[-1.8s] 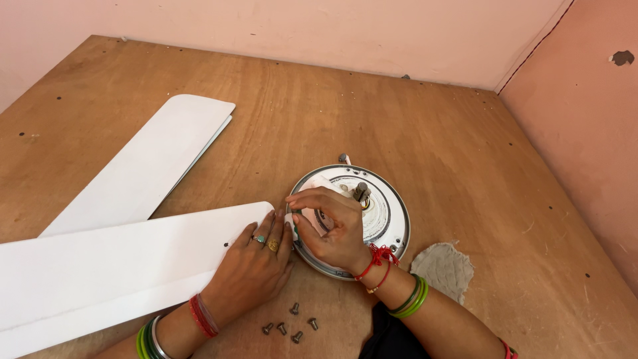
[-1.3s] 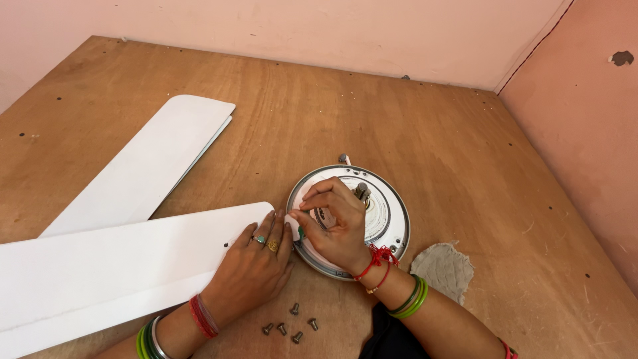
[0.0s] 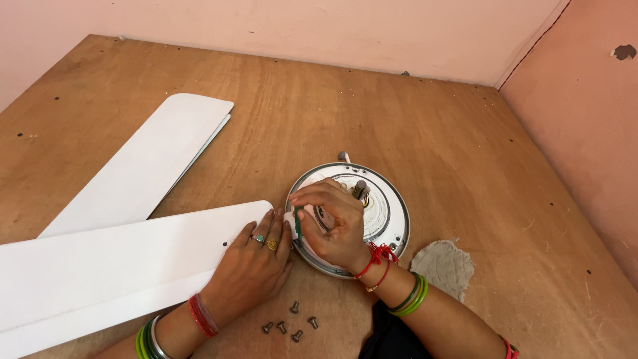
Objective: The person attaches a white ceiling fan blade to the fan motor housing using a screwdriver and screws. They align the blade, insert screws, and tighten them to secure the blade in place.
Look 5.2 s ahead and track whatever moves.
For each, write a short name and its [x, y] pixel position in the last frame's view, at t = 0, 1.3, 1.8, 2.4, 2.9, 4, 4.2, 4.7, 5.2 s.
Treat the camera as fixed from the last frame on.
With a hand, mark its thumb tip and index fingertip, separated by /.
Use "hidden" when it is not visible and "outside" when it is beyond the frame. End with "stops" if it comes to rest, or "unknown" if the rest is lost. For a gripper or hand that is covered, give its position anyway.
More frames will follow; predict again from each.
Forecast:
left hand: [291, 261]/[283, 222] [291, 262]/[283, 222] [291, 262]/[282, 222] [290, 262]/[282, 222] [291, 262]/[282, 222] [292, 265]/[298, 238] stops

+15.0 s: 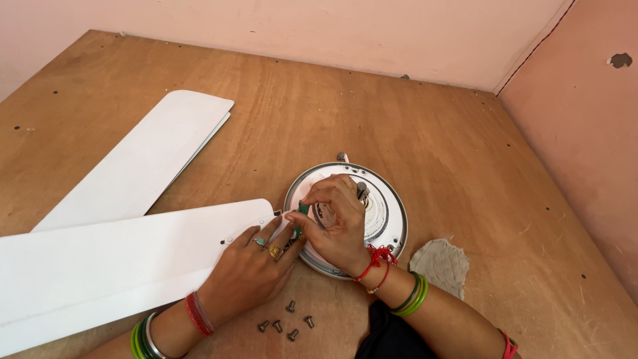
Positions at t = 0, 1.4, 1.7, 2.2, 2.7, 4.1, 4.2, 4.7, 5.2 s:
right hand: [288, 214]/[308, 204] [292, 209]/[305, 198] [299, 207]/[303, 194] [294, 208]/[303, 194] [304, 207]/[304, 197] [300, 207]/[301, 196] [296, 208]/[300, 198] [296, 209]/[302, 198] [300, 206]/[298, 192]

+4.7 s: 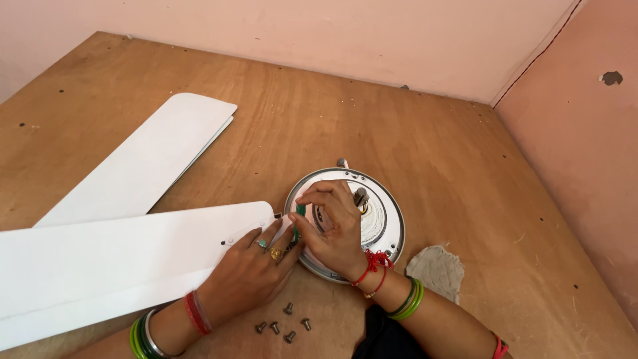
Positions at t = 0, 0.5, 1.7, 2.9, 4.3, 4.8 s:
right hand: [295, 214]/[302, 204] [300, 212]/[298, 198] [295, 218]/[296, 205] [295, 217]/[304, 210] [283, 227]/[293, 211] [293, 217]/[297, 209]

